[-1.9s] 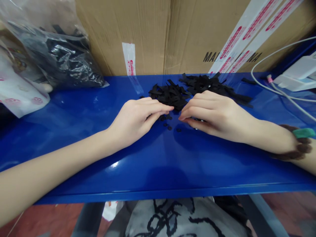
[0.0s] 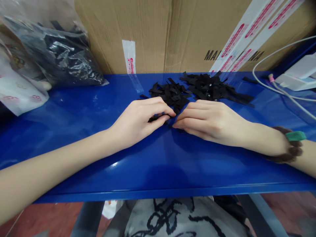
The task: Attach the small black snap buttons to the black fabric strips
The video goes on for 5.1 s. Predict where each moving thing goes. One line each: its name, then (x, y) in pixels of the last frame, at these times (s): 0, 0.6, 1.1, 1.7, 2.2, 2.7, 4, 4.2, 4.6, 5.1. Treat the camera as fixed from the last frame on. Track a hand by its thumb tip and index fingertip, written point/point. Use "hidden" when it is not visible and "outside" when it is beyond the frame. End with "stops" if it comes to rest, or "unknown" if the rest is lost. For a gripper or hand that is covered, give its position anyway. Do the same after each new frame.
left hand: (167, 116)/(174, 118) (168, 118)/(173, 119) (169, 119)/(174, 121) (167, 120)/(176, 112) (167, 120)/(175, 112) (167, 120)/(175, 114) (168, 118)/(174, 119) (167, 113)/(173, 113) (164, 113)/(173, 111) (168, 112)/(168, 114)

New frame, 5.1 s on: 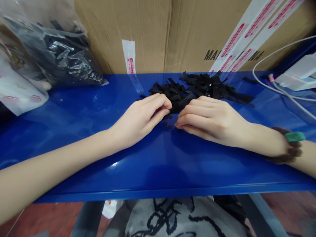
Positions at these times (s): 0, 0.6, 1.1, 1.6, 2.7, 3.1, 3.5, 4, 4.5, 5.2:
black fabric strip: (182, 105) (177, 114) (176, 117) (177, 118) (175, 122) (174, 124) stops
left hand: (168, 112)/(168, 114) (170, 119)/(168, 120) (172, 123)/(172, 125) (172, 123)/(171, 125) (171, 125)/(167, 128) stops

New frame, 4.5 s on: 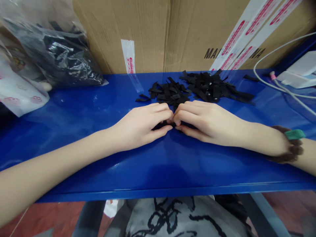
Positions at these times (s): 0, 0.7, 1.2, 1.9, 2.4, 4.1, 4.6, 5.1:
black fabric strip: (174, 124) (173, 124) (176, 119) (176, 119) (177, 121) (180, 134) (178, 122) (180, 126)
left hand: (169, 127)/(168, 128) (170, 126)/(169, 127) (173, 121)/(171, 122) (172, 121)/(173, 123) (173, 122)/(172, 124) (167, 114)/(164, 116) (174, 120)/(172, 121) (175, 128)/(172, 124)
right hand: (179, 127)/(179, 127) (180, 127)/(179, 127) (182, 126)/(181, 126) (182, 127)/(181, 126) (183, 120)/(180, 119) (195, 142)/(182, 142) (184, 127)/(183, 127) (182, 127)/(184, 127)

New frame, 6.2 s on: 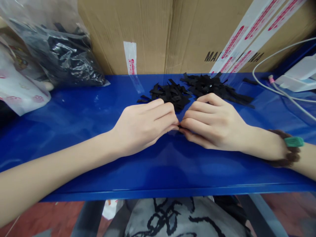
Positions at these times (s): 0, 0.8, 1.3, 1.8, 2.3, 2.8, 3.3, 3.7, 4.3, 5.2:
black fabric strip: (180, 126) (210, 85) hidden hidden hidden hidden hidden hidden hidden hidden
small black snap button: (182, 132) (182, 132) (182, 132) (183, 136) (183, 136) (186, 140) (186, 140) (186, 140) (187, 139) hidden
small black snap button: hidden hidden hidden (189, 121) (189, 121) (179, 121) (183, 122) (185, 120) hidden hidden
left hand: (177, 125)/(171, 125) (173, 118)/(172, 111) (178, 135)/(175, 120) (179, 142)/(180, 133) (179, 146)/(183, 133) (173, 129)/(169, 127) (172, 127)/(168, 121) (169, 121)/(174, 110) (168, 121)/(179, 110) (167, 110)/(168, 100)
right hand: (180, 130)/(188, 130) (213, 83)/(212, 86) (185, 128)/(185, 121) (198, 125)/(193, 120) (196, 120)/(192, 119) (187, 128)/(181, 125) (189, 129)/(186, 127) (191, 123)/(188, 121) (189, 137)/(186, 133) (190, 117)/(185, 115)

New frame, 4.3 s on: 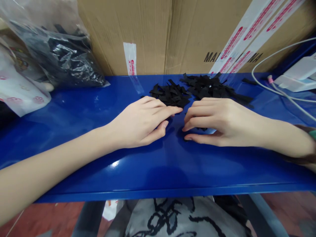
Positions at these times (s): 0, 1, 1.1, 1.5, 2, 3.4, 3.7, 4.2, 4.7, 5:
left hand: (168, 121)/(178, 110) (166, 110)/(168, 100) (167, 112)/(168, 105) (168, 113)/(166, 109) (169, 114)/(167, 107) (169, 118)/(172, 118) (170, 121)/(174, 118) (173, 125)/(171, 124) (169, 121)/(171, 122) (171, 122)/(181, 115)
right hand: (189, 137)/(185, 133) (190, 117)/(184, 115) (189, 119)/(184, 116) (191, 119)/(187, 118) (185, 121)/(182, 121) (182, 129)/(176, 129) (181, 131)/(173, 129) (181, 138)/(174, 134) (185, 140)/(175, 136) (183, 137)/(175, 134)

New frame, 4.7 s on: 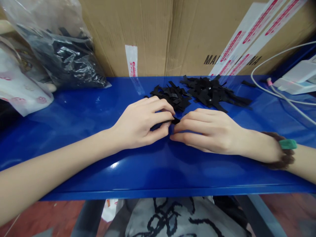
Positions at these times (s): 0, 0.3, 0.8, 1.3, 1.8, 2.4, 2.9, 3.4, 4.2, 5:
black fabric strip: (174, 120) (171, 121) (167, 122) (159, 122) (160, 123) (161, 126) (162, 127) (165, 126) stops
left hand: (169, 123)/(171, 123) (171, 123)/(181, 117) (169, 122)/(172, 123) (167, 116)/(165, 118) (167, 120)/(168, 122) (170, 122)/(168, 123) (169, 124)/(167, 125) (169, 126)/(171, 126) (168, 126)/(170, 127) (168, 128)/(168, 130)
right hand: (184, 141)/(174, 137) (183, 139)/(175, 135) (182, 138)/(175, 133) (181, 137)/(174, 134) stops

